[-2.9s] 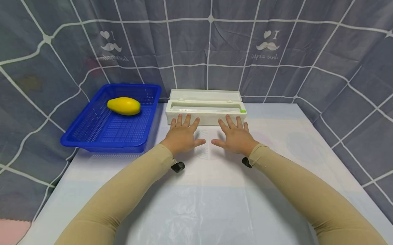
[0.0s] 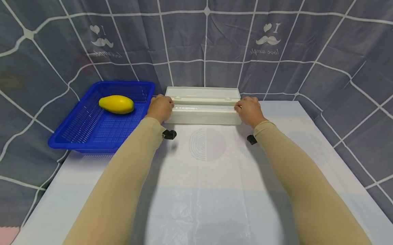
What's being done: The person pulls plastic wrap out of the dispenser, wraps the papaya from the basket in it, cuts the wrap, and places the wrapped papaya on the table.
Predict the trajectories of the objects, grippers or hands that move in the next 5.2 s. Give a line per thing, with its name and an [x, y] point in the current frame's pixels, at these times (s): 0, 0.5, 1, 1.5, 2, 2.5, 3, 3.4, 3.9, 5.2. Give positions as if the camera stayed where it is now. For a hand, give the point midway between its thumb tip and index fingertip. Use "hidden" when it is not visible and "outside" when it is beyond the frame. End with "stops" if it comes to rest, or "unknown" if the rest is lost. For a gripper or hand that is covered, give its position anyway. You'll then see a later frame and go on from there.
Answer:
clear plastic wrap sheet: [203, 107] [203, 107] [202, 108] [203, 105] [204, 102] [204, 102] [204, 100] [203, 99] [203, 99] [204, 93]
left hand: [170, 104] [169, 103] [169, 103] [168, 100] [167, 95] [165, 93] [163, 89] [161, 88] [162, 92] [155, 79]
right hand: [234, 107] [233, 107] [231, 109] [234, 104] [236, 100] [239, 97] [242, 93] [244, 90] [246, 88] [256, 79]

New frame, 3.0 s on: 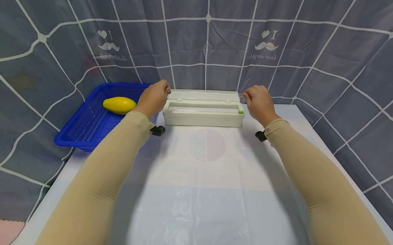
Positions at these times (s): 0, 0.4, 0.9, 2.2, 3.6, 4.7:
clear plastic wrap sheet: [206, 101] [205, 100] [205, 99] [206, 93] [207, 90] [206, 90]
left hand: [166, 90] [165, 89] [166, 93] [160, 80] [152, 73] [144, 74]
right hand: [242, 95] [244, 92] [245, 89] [255, 81] [266, 77] [274, 78]

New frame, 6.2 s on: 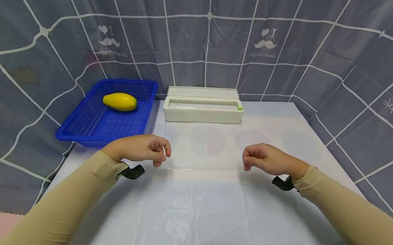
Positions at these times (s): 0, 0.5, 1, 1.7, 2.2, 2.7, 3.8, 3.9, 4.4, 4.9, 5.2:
clear plastic wrap sheet: [204, 137] [204, 141] [203, 144] stops
left hand: [163, 159] [166, 166] [166, 173] [161, 183] [156, 189] [157, 183] [153, 183] [152, 183] [152, 186] [152, 186] [163, 182]
right hand: [244, 164] [240, 175] [238, 182] [243, 192] [243, 191] [244, 191] [238, 180] [239, 181] [238, 174] stops

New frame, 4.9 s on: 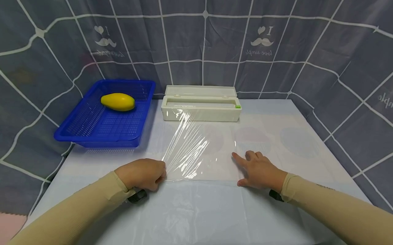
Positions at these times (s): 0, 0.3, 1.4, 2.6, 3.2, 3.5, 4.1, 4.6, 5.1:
left hand: [151, 185] [161, 181] [161, 178] [156, 132] [129, 95] [118, 98] [113, 100] [116, 101] [118, 104]

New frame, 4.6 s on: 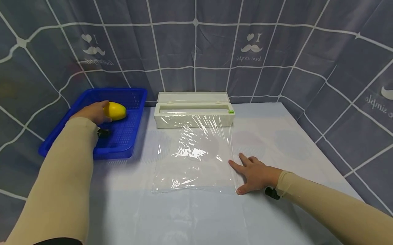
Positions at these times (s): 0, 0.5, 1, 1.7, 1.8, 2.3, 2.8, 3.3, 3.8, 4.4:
yellow papaya: [111, 111] [112, 114] [115, 115] [113, 111] [112, 108] [112, 98] [129, 100] [153, 116] [175, 133] [193, 148]
left hand: [106, 110] [108, 112] [110, 115] [109, 112] [108, 109] [110, 98] [129, 101] [153, 117] [175, 133] [193, 148]

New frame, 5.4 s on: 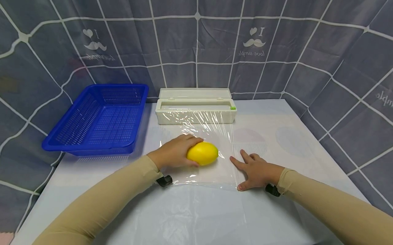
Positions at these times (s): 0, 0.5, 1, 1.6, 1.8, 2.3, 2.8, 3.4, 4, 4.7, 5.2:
left hand: [199, 153] [199, 153] [199, 153] [196, 153] [191, 151] [165, 169] [151, 193] [152, 189] [151, 186] [150, 186] [153, 188]

